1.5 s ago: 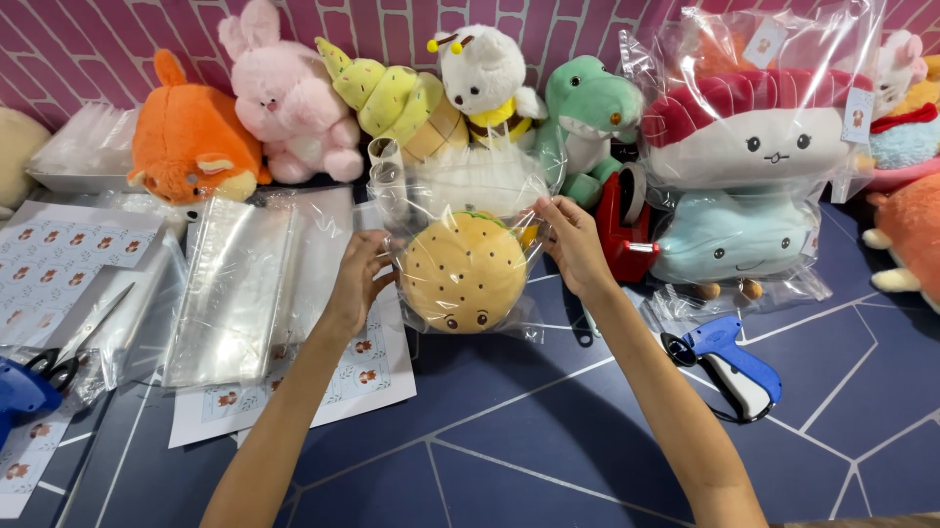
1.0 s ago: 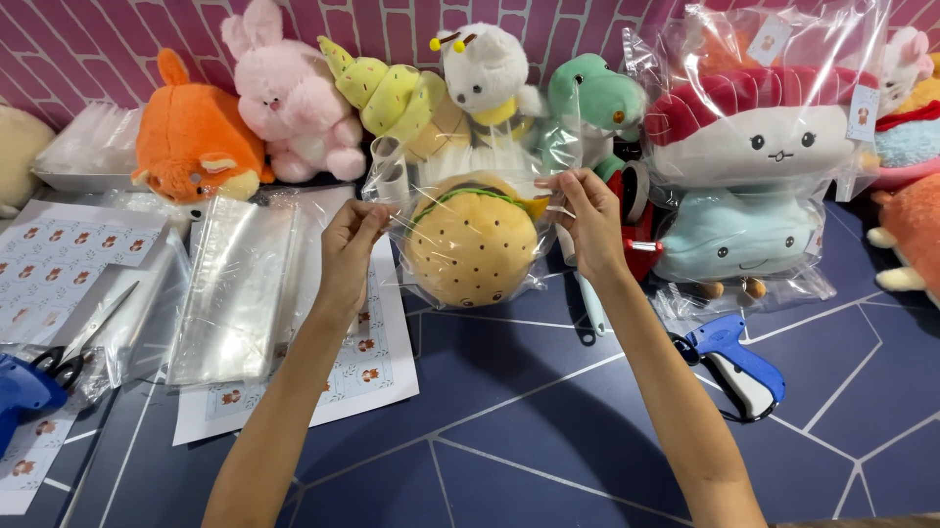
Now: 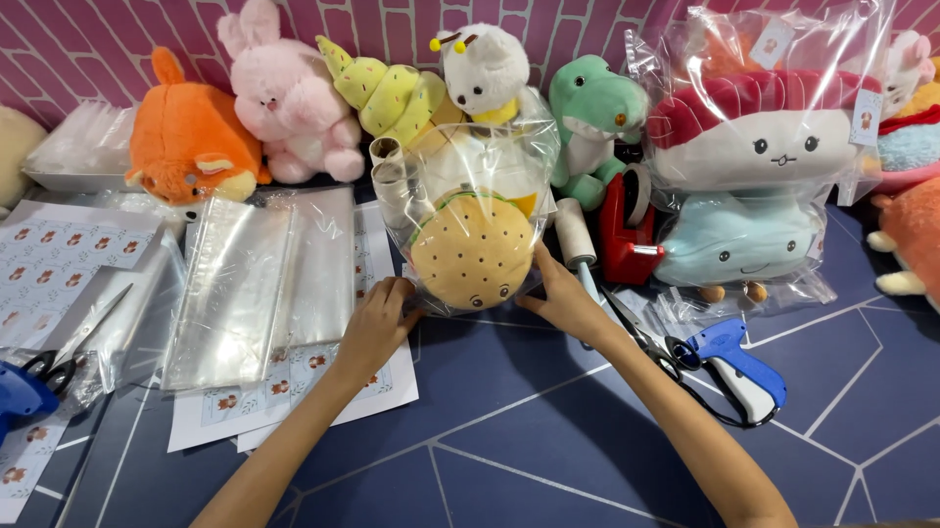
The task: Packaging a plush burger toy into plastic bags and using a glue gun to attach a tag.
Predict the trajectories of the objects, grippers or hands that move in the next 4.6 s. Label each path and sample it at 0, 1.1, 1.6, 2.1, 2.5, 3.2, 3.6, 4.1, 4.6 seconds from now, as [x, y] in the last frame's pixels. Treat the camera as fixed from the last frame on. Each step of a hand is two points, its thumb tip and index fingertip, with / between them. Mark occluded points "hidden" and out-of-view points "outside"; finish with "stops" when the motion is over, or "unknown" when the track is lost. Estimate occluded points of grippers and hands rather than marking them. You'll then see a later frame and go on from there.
clear plastic bag: [470, 217] [465, 223] [466, 227] [467, 232] [467, 234] [470, 200] [474, 216] [475, 225] [490, 223]
left hand: [418, 311]/[411, 293] [422, 314]/[409, 284] [376, 323]/[393, 318] [397, 333]/[398, 325] [388, 307]/[381, 296] [399, 213]/[387, 219] [383, 193]/[402, 187] [359, 175]/[381, 163] [470, 313]/[421, 219]
right hand: [508, 301]/[525, 229] [511, 295]/[518, 278] [528, 302]/[528, 296] [533, 311]/[536, 298] [548, 290]/[546, 272] [538, 195]/[540, 196] [569, 177]/[551, 191] [572, 165]/[553, 179] [582, 167]/[565, 180]

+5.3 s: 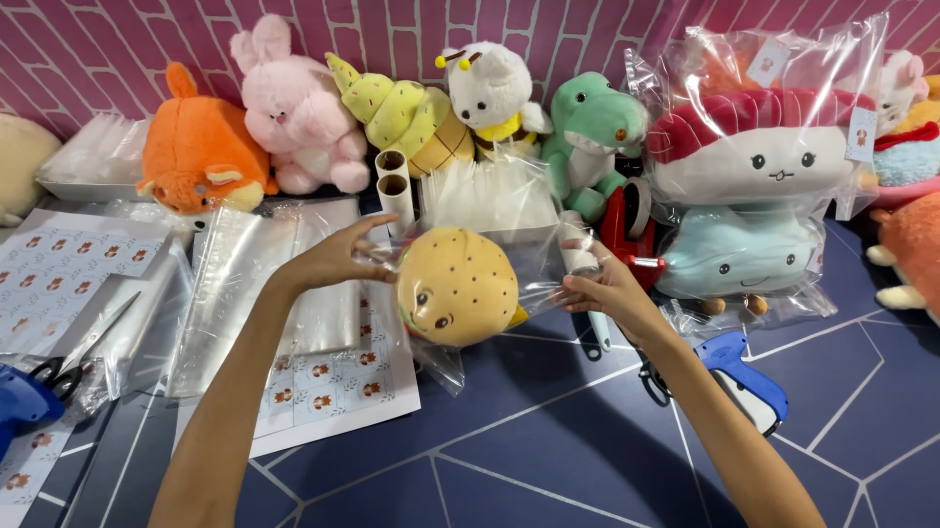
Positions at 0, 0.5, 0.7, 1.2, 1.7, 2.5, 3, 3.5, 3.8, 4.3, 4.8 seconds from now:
plush burger toy: [457, 286] [468, 277] [473, 274] [462, 275] [461, 273] [459, 281] [506, 273] [609, 210] [646, 155] [518, 269] [513, 271]
clear plastic bag: [477, 285] [484, 278] [484, 278] [476, 277] [464, 274] [460, 279] [433, 276] [419, 277] [451, 292] [452, 303] [460, 308]
left hand: [402, 283]/[402, 213] [420, 274]/[404, 292] [422, 287]/[406, 284] [404, 293]/[389, 274] [407, 275]/[387, 261] [386, 272]/[388, 255] [351, 269]/[342, 248] [340, 270]/[308, 222] [356, 254]/[356, 238] [359, 269]/[370, 254] [418, 287]/[416, 268]
right hand: [562, 282]/[561, 247] [585, 286]/[599, 234] [605, 261]/[603, 233] [600, 254]/[580, 265] [527, 253]/[516, 247] [513, 274]/[514, 276] [557, 258]/[558, 256] [681, 193]/[682, 200] [732, 153]/[737, 154] [555, 228]/[555, 227] [577, 231]/[567, 230]

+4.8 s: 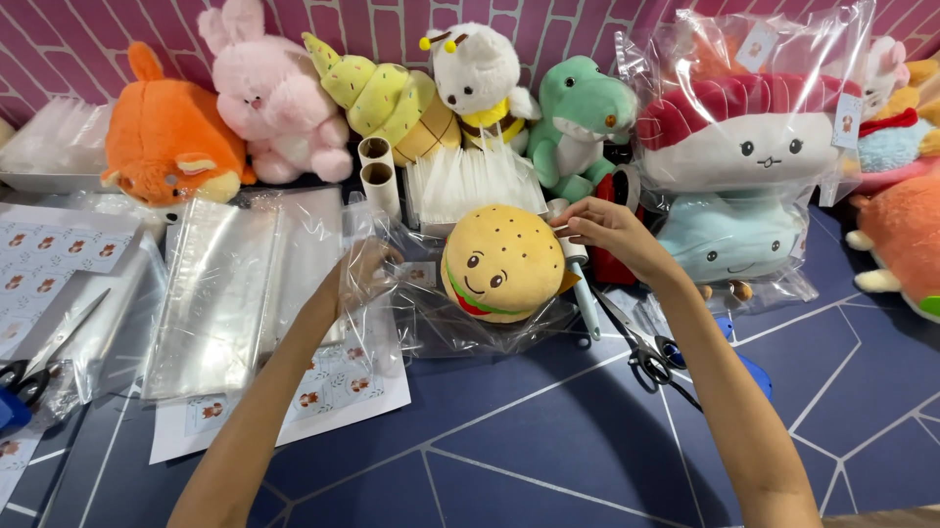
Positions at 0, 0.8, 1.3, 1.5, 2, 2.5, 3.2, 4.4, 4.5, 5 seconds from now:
clear plastic bag: [448, 301] [463, 318] stops
small paper tag with bear print: [417, 273] [309, 222] [470, 230] [495, 239] [458, 208] [471, 211] [461, 205] stops
blue tagging gun: [739, 359] [739, 359] [739, 359] [739, 359] [739, 359] [725, 360] [806, 344] [549, 207] [549, 207] [541, 209]
left hand: [405, 279]/[403, 259] [286, 217]/[287, 191] [465, 205]/[466, 204] [489, 212]/[491, 207] [450, 199]/[453, 193] [466, 206]/[455, 198] [460, 197]/[461, 197] [457, 204]/[462, 187] [459, 204]/[461, 187] [454, 191]/[459, 196]
right hand: [568, 221]/[557, 220] [589, 213]/[576, 213] [534, 225]/[523, 211] [510, 233]/[506, 227] [657, 230]/[641, 230] [720, 379]/[744, 367] [791, 357]/[783, 352] [491, 233]/[504, 201] [490, 235]/[505, 201] [490, 240]/[497, 209]

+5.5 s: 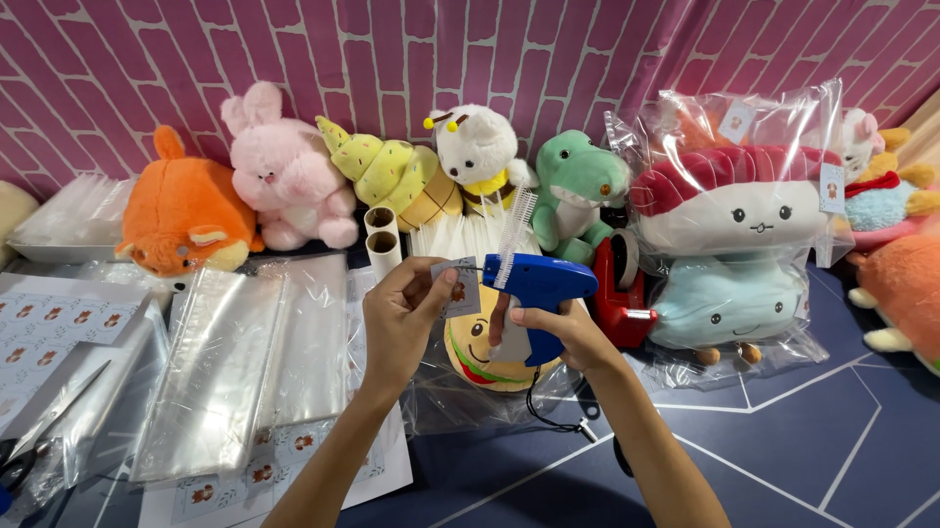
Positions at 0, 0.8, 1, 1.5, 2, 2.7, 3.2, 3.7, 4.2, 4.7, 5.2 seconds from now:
small paper tag with bear print: [457, 289] [456, 285] [456, 286] [455, 283] [450, 284] [449, 275] [449, 273] [450, 269] [454, 268] [461, 272] [603, 208]
blue tagging gun: [538, 287] [536, 287] [535, 287] [532, 290] [524, 292] [516, 299] [516, 299] [514, 299] [517, 299] [516, 299] [660, 251]
left hand: [453, 270]/[456, 268] [455, 272]/[454, 264] [455, 274]/[452, 269] [451, 272]/[448, 267] [446, 273]/[443, 270] [443, 273]/[439, 268] [443, 275]/[438, 271] [443, 274]/[439, 269] [450, 279]/[446, 272] [457, 279]/[455, 273] [489, 302]/[475, 257]
right hand: [488, 314]/[493, 282] [489, 318]/[493, 285] [488, 316]/[490, 286] [484, 317]/[486, 293] [478, 325]/[476, 320] [463, 321]/[464, 318] [452, 320]/[461, 323] [456, 320]/[460, 318] [461, 320]/[462, 319] [460, 318]/[460, 316] [612, 242]/[603, 238]

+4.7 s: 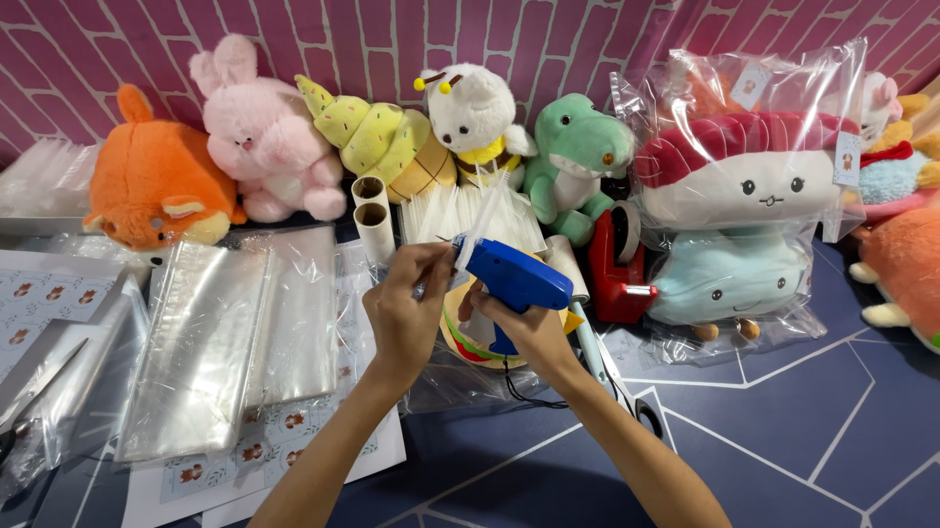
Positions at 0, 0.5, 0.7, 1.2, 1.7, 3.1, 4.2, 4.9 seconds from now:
plush burger toy: [476, 323] [476, 323] [525, 333] [525, 334] [524, 339] [461, 343] [462, 329] [463, 316]
small paper tag with bear print: [455, 249] [610, 180] [623, 223] [594, 249] hidden [513, 244] [509, 243] [526, 289]
blue tagging gun: [515, 280] [668, 224] [670, 259] [626, 287] [587, 273] [546, 273] [536, 270] [548, 332]
left hand: [451, 257]/[449, 251] [485, 281]/[471, 233] [513, 344]/[483, 242] [451, 283]/[432, 233] [510, 354]/[459, 249] [507, 311]/[500, 263] [494, 287]/[489, 275] [476, 271]/[479, 262]
right hand: [454, 298]/[455, 296] [619, 217]/[609, 213] [618, 257]/[619, 248] [574, 300]/[584, 273] [546, 287]/[564, 267] [506, 294]/[517, 270] [502, 289]/[512, 266] [535, 331]/[541, 311]

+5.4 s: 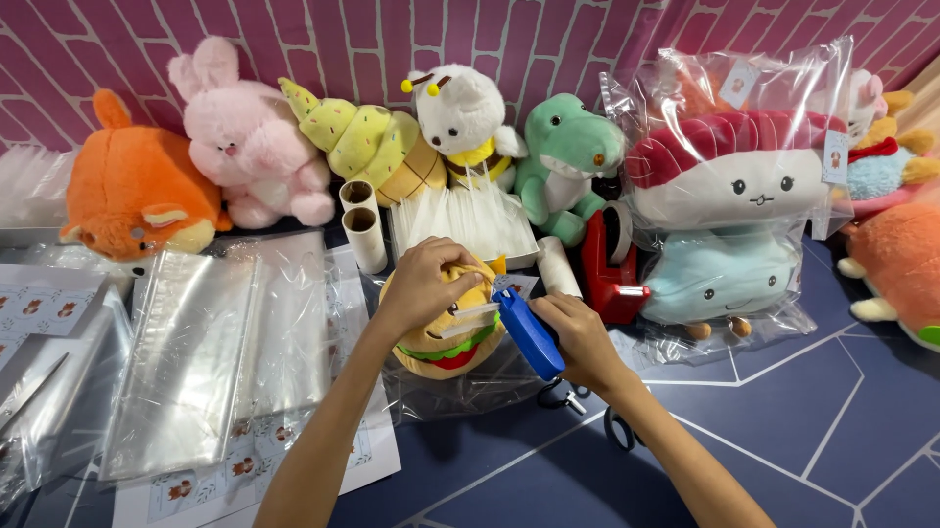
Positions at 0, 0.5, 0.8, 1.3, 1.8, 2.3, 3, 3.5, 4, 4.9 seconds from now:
left hand: [474, 279]/[476, 272] [475, 276]/[477, 270] [478, 279]/[478, 271] [482, 284]/[479, 276] [486, 285]/[483, 277] [489, 289]/[487, 284] [490, 289]/[488, 285] [492, 289]/[488, 283] [495, 290]/[490, 286] [495, 299]/[495, 293]

